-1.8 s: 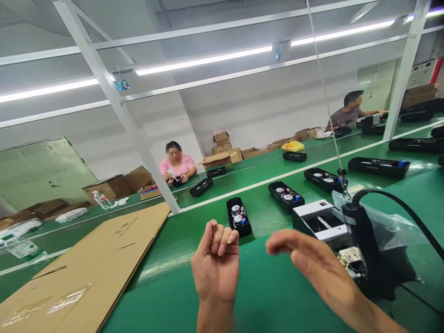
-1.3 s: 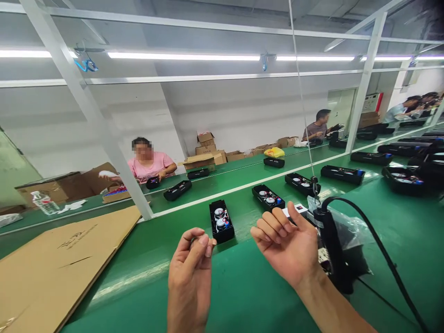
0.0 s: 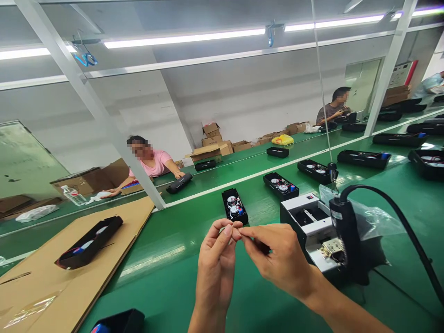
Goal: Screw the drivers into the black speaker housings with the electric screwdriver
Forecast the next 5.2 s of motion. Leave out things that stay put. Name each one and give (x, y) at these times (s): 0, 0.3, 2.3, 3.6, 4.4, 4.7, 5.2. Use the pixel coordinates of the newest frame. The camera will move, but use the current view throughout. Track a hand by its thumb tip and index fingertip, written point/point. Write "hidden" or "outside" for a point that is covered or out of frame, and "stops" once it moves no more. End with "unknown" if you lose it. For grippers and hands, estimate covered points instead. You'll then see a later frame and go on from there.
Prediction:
black speaker housing with two drivers: (118, 324) (118, 324) outside outside outside outside outside
left hand: (231, 227)/(229, 226) (229, 241)/(229, 238) unknown
right hand: (244, 237)/(235, 243) (255, 239)/(249, 242) outside outside outside outside outside

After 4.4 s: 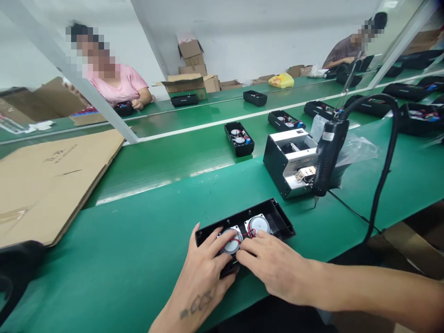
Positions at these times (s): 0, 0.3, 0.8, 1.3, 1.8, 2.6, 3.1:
black electric screwdriver: (328, 155) (328, 155) (328, 155) (328, 155) (328, 155) (362, 152) (338, 131)
black speaker housing with two drivers: (244, 235) (244, 226) (239, 225) (236, 228) (241, 228) (245, 232) (247, 235)
left hand: (231, 263)/(239, 257) (233, 260)/(235, 255) (234, 250)/(226, 248) (234, 249)/(227, 250) (236, 260)/(237, 253) unknown
right hand: (256, 261)/(244, 267) (247, 254)/(233, 248) (239, 241)/(234, 236) (237, 243)/(235, 237) (247, 242)/(237, 232) (330, 160)/(334, 155) (309, 151)/(318, 138)

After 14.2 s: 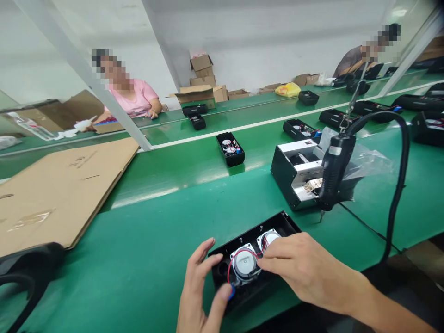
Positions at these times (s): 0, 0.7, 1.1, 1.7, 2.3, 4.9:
black electric screwdriver: (335, 171) (335, 171) (335, 171) (335, 171) (335, 171) outside
black speaker housing with two drivers: (254, 259) (260, 259) (258, 258) (252, 245) (250, 244) (255, 250)
left hand: (225, 280)/(223, 258) (260, 291)/(259, 282) (261, 289)/(260, 278) (250, 275)/(239, 269) (252, 266)/(235, 265) (259, 276)/(250, 278)
right hand: (270, 264)/(259, 272) (278, 294)/(263, 293) (271, 290)/(267, 290) (257, 269)/(255, 255) (254, 261)/(256, 252) (386, 236)/(359, 189)

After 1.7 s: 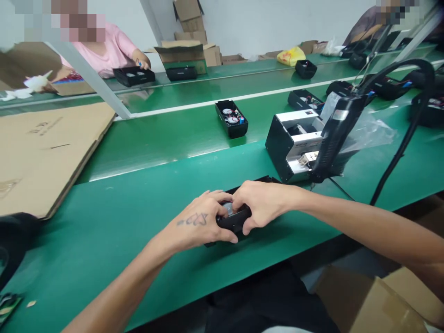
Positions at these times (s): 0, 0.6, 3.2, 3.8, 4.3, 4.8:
black electric screwdriver: (336, 136) (336, 136) outside (417, 173) (402, 226) outside
left hand: (238, 238)/(227, 234) (240, 231)/(223, 231) (247, 239)/(237, 241) (246, 239)/(237, 241) (246, 241)/(239, 241) (244, 238)/(234, 236)
right hand: (245, 234)/(244, 222) (243, 227)/(245, 219) (401, 190)/(371, 144) (297, 211)/(306, 178) (275, 230)/(293, 211) (387, 97)/(404, 91)

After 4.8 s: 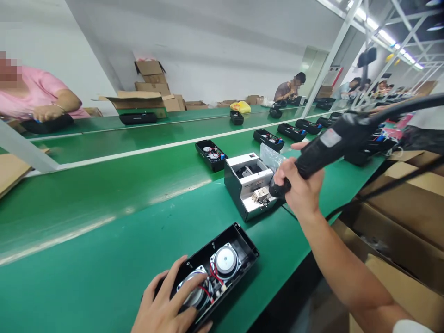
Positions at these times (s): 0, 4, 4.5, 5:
black electric screwdriver: (319, 153) (341, 142) (354, 168) (266, 193)
black speaker housing with two drivers: (207, 277) (212, 278) (193, 221) (181, 181)
left hand: (206, 313)/(192, 317) (196, 321)/(195, 317) unknown
right hand: (280, 163)/(291, 156) (295, 147)/(301, 143) (331, 153)/(332, 152) (277, 223)/(281, 204)

